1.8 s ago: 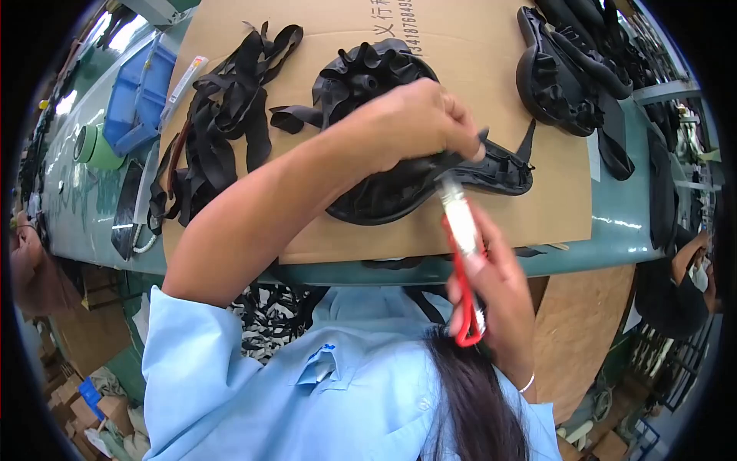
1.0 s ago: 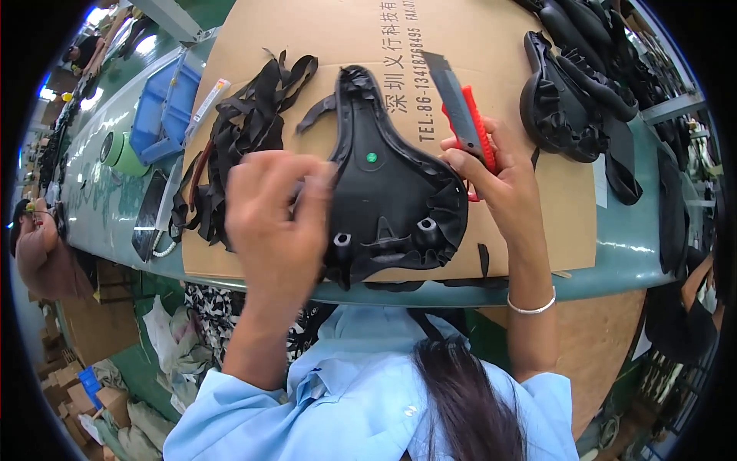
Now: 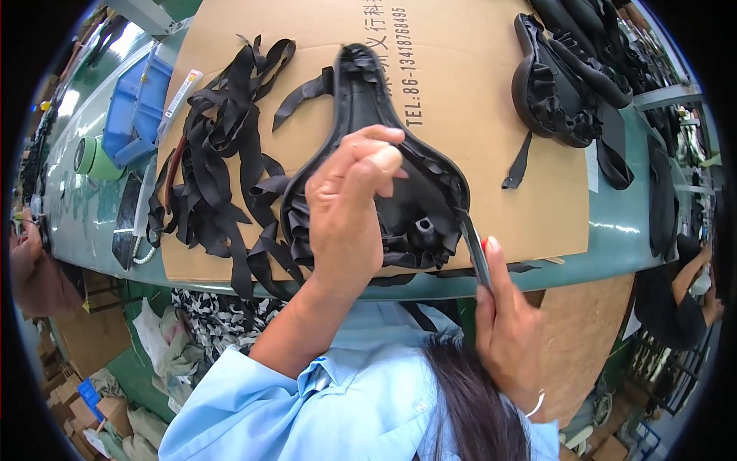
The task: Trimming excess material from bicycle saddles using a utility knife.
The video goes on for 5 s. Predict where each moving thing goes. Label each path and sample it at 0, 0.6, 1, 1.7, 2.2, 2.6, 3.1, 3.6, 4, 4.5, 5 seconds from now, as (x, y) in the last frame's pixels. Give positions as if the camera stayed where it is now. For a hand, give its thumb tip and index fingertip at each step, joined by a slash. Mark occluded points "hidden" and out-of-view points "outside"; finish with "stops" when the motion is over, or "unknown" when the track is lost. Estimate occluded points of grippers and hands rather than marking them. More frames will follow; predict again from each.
red utility knife: (480, 263) (481, 164) (460, 225) (474, 244) (511, 197) (476, 238) (479, 290) (512, 188) (603, 215) (546, 229) (531, 209)
black bicycle saddle: (374, 184) (383, 118) (394, 137) (391, 130) (413, 234) (357, 233) (388, 264) (389, 248) outside hidden hidden
black bicycle saddle: (553, 92) (553, 92) (553, 92) (553, 92) (553, 92) (553, 92) (553, 92) (553, 92) (553, 92) (559, 93) (395, 161)
black strip of cover material: hidden hidden (432, 7) (446, 88) (381, 146) (372, 19) (213, 49) (332, 71) (315, 61) stops
left hand: (387, 150)/(401, 173) (451, 106)/(432, 112) outside (434, 96)/(418, 99) (382, 125)/(371, 173) outside/(343, 31) unknown
right hand: (482, 294)/(494, 241) (486, 185)/(481, 137) (456, 248)/(474, 196) (477, 257)/(479, 207) (510, 210)/(492, 164) (485, 265)/(475, 206) (475, 319)/(495, 270) (462, 219)/(502, 175) (588, 214)/(607, 192) (532, 221)/(547, 208) (506, 226)/(519, 205)

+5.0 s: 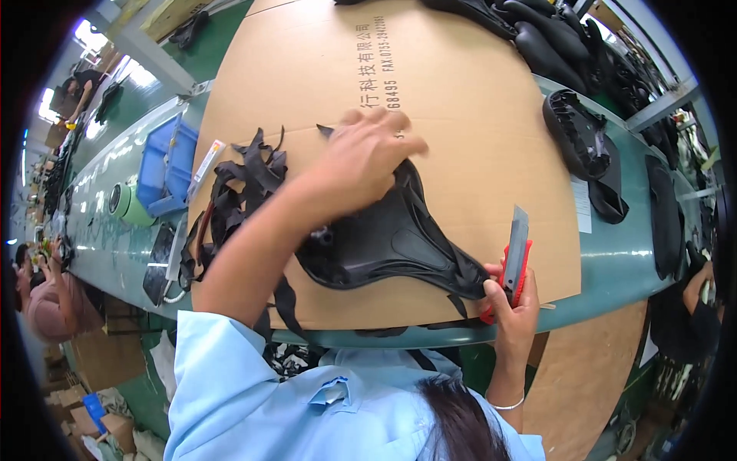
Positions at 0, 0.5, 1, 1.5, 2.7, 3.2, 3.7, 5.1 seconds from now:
red utility knife: (514, 263) (461, 276) (432, 283) (459, 327) (450, 290) (536, 270) (449, 318) (454, 272)
black bicycle saddle: (380, 236) (359, 229) (346, 232) (337, 239) (349, 217) (368, 226) (387, 240) (349, 257)
left hand: (405, 163)/(413, 149) (398, 232)/(388, 233) (392, 244)/(380, 248) (392, 222)/(387, 225) (381, 247)/(376, 241) (408, 261)/(402, 257) (443, 244)/(437, 242) (403, 264)/(399, 266)
right hand: (489, 280)/(503, 259) (457, 293)/(471, 262) (446, 304)/(435, 262) (467, 353)/(464, 311) (463, 302)/(430, 277) (528, 284)/(546, 232) (450, 321)/(455, 280) (481, 293)/(462, 247)

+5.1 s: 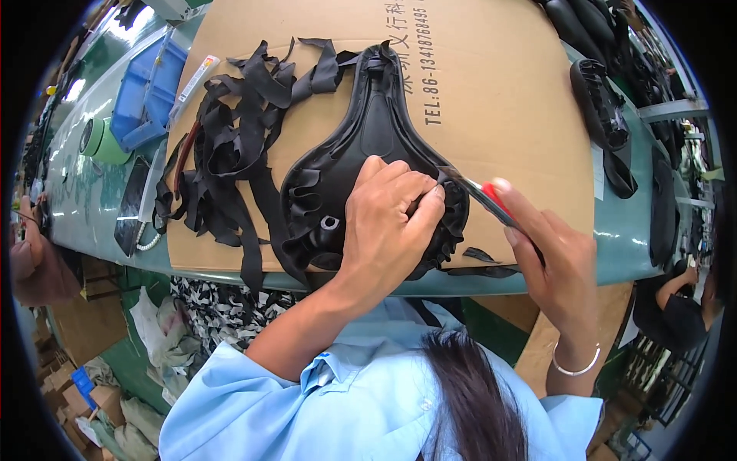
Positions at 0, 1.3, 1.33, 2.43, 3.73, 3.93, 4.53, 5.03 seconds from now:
red utility knife: (495, 207) (489, 198) (489, 202) (474, 248) (498, 296) (474, 318) (489, 298) (513, 197)
black bicycle saddle: (373, 179) outside (558, 4) (541, 101) (424, 246) (409, 252) (425, 243) (423, 223)
black strip of cover material: hidden (447, 80) (450, 79) (429, 112) (284, 9) (153, 70) (349, 71) (349, 71)
left hand: (433, 194)/(426, 197) (460, 46)/(442, 61) (460, 42)/(445, 57) (448, 99)/(418, 111) unknown
right hand: (519, 235)/(511, 179) (491, 226)/(502, 173) (491, 229)/(503, 176) (476, 262)/(478, 213) (492, 327)/(509, 274) (471, 337)/(495, 289) (484, 317)/(510, 271) (475, 226)/(524, 183)

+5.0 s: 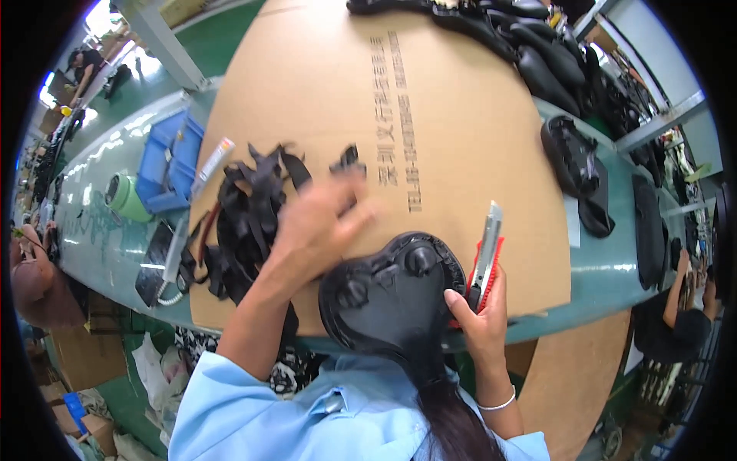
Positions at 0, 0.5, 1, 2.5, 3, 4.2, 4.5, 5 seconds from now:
red utility knife: (485, 265) (595, 226) (553, 188) (472, 287) (472, 337) (476, 337) (504, 314) (478, 291)
black bicycle saddle: (397, 305) (256, 11) outside hidden hidden hidden hidden hidden
black bicycle saddle: (571, 156) (571, 156) (525, 147) (378, 241) (381, 245) (386, 240) (388, 240) (414, 231)
left hand: (366, 221)/(352, 209) (296, 37)/(305, 40) (465, 141)/(456, 149) (414, 267)/(403, 270) (393, 247)/(385, 249) (412, 283)/(407, 278) (423, 280)/(417, 274) (463, 227)/(455, 219)
right hand: (452, 294)/(495, 252) (578, 215)/(590, 209) (535, 201)/(540, 185) (473, 302)/(474, 263) (483, 360)/(477, 322) (499, 362)/(461, 329) (524, 329)/(487, 311) (486, 287)/(479, 254)

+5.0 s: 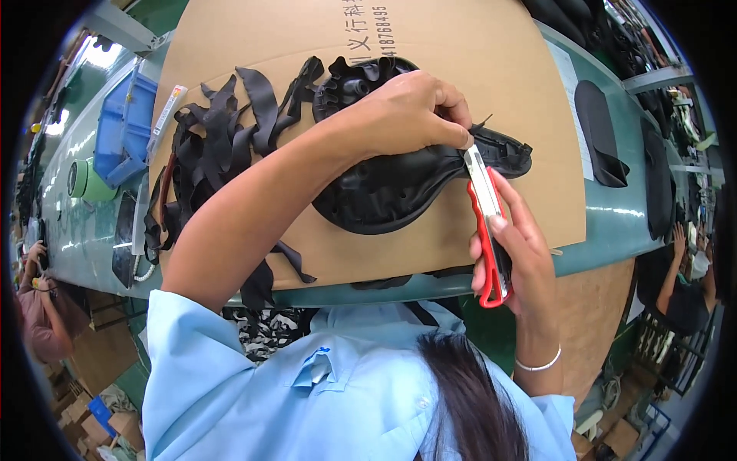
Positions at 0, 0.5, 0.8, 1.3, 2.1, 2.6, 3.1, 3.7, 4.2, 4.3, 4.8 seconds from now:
red utility knife: (486, 225) (495, 226) (494, 230) (527, 223) (484, 213) (469, 234) (465, 194) (446, 240) (468, 219) (463, 234) (459, 258)
black bicycle saddle: (403, 152) (413, 146) (414, 143) (412, 141) (338, 200) (341, 207) (329, 188) (353, 189) (346, 163) (341, 166) (351, 152)
black strip of cover material: (477, 127) (479, 119) (475, 118) (412, 32) hidden hidden hidden (382, 36) (414, 163) (422, 167) (347, 59)
left hand: (463, 145)/(453, 136) (476, 131)/(466, 128) (480, 120)/(469, 121) (416, 42)/(409, 30) (417, 206)/(394, 209) (379, 209)/(365, 234) (397, 164)/(379, 159) outside (392, 171)/(390, 159) (403, 163)/(396, 154) (339, 50)/(344, 87)
right hand: (496, 219)/(485, 180) (504, 213)/(487, 179) (501, 224)/(490, 184) (490, 245)/(497, 196) (496, 234)/(491, 187) (497, 258)/(470, 216) (479, 217)/(471, 165) (444, 262)/(462, 203) (467, 230)/(457, 180) (462, 237)/(451, 188) (467, 269)/(475, 218)

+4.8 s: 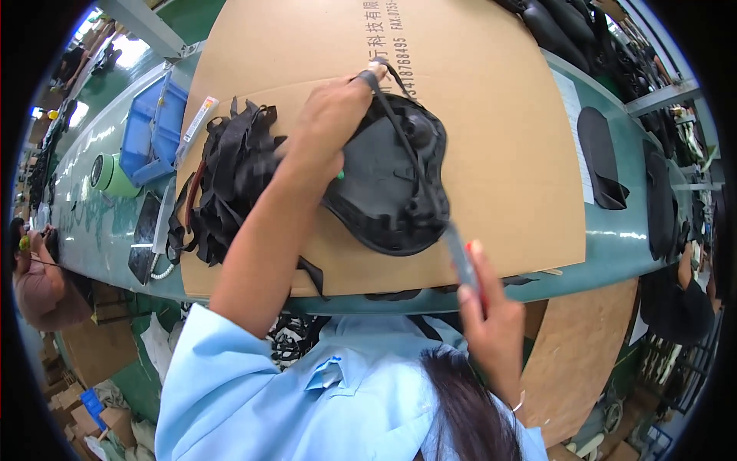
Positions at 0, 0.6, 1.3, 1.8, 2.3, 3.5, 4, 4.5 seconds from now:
red utility knife: (468, 274) (498, 232) (494, 228) (505, 281) (524, 286) (283, 267) (201, 273) (304, 260)
black bicycle saddle: (374, 175) (414, 286) (420, 296) (438, 215) (406, 273) hidden hidden hidden
red-handled cutting pliers: (192, 194) (192, 194) (192, 194) (192, 194) (192, 194) (192, 194) (229, 169) (375, 221)
black strip of cover material: (380, 92) (405, 96) (459, 235) (199, 94) hidden hidden hidden hidden
left hand: (374, 83)/(376, 116) (393, 75)/(410, 137) (480, 316)/(441, 299) (86, 121)/(106, 184) (235, 315)/(235, 284) (275, 319)/(267, 298) (195, 268)/(213, 257) (317, 295)/(320, 257)
right hand: (474, 285)/(484, 239) (509, 253)/(482, 211) (519, 240)/(485, 213) (516, 319)/(507, 266) (490, 307)/(518, 259) (288, 259)/(274, 246) (243, 196)/(247, 184) (381, 237)/(393, 227)

